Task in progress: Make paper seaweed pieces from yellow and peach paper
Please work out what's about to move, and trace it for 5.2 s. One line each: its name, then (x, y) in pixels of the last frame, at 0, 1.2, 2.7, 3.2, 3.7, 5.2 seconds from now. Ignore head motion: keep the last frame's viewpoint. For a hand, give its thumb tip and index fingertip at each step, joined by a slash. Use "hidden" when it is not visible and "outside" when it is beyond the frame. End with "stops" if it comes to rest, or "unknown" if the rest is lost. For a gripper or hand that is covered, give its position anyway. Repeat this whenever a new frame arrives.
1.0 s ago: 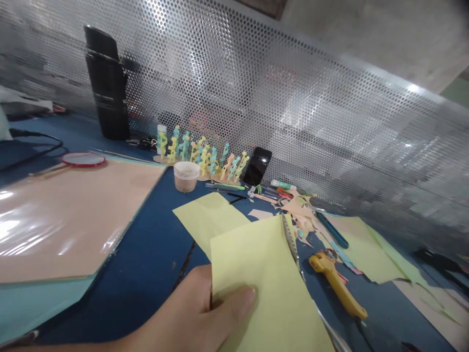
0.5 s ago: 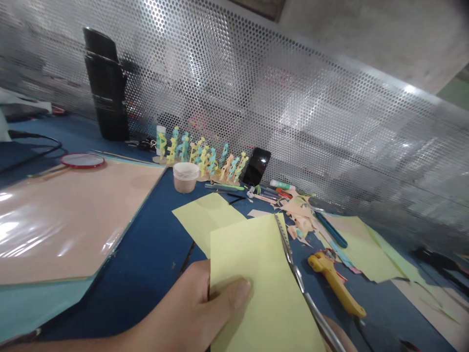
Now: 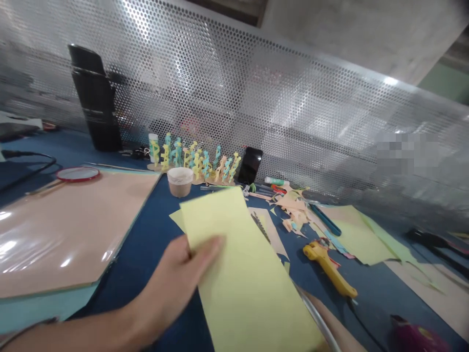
yellow paper sheet: (238, 269) (263, 180) (250, 206) stops
metal scissors: (300, 292) (325, 274) (331, 278) stops
narrow yellow paper strip: (287, 266) (287, 266) (290, 234) (277, 256) (282, 266) (294, 260)
left hand: (229, 237)/(235, 237) (267, 184)/(264, 184) (275, 255)/(271, 221) (276, 245)/(270, 259) (283, 255)/(276, 270) (285, 265)/(282, 280)
right hand: (278, 330)/(264, 306) (322, 283)/(331, 292) (302, 244)/(300, 254) (289, 262)/(284, 263) (297, 280)/(286, 287) (309, 259)/(310, 249)

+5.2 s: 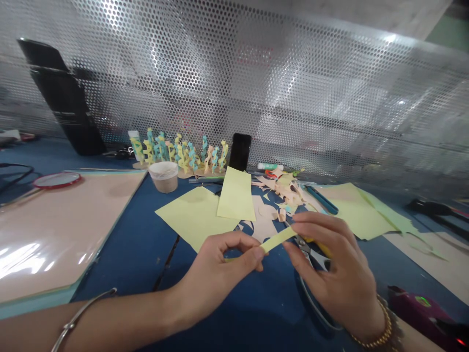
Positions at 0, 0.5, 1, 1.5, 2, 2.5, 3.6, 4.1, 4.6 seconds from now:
narrow yellow paper strip: (271, 243) (273, 249) (264, 244) (268, 248) (259, 243) (250, 279) (266, 284) (249, 285) (249, 286)
left hand: (265, 250)/(263, 266) (267, 254)/(265, 274) (259, 247)/(260, 248) (261, 259)/(278, 249) (263, 246)/(264, 252) (263, 250)/(265, 254) (269, 251)/(266, 248) (267, 257)/(264, 254) (265, 257)/(264, 256)
right hand: (291, 241)/(289, 231) (294, 241)/(287, 238) (271, 251)/(269, 258) (272, 248)/(273, 271) (268, 248)/(267, 248) (272, 252)/(272, 252) stops

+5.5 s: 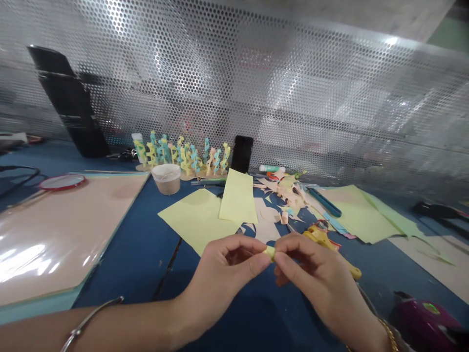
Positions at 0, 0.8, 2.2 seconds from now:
narrow yellow paper strip: (270, 253) (237, 307) (248, 305)
left hand: (271, 258)/(267, 250) (275, 259)/(275, 254) (276, 265)/(270, 272)

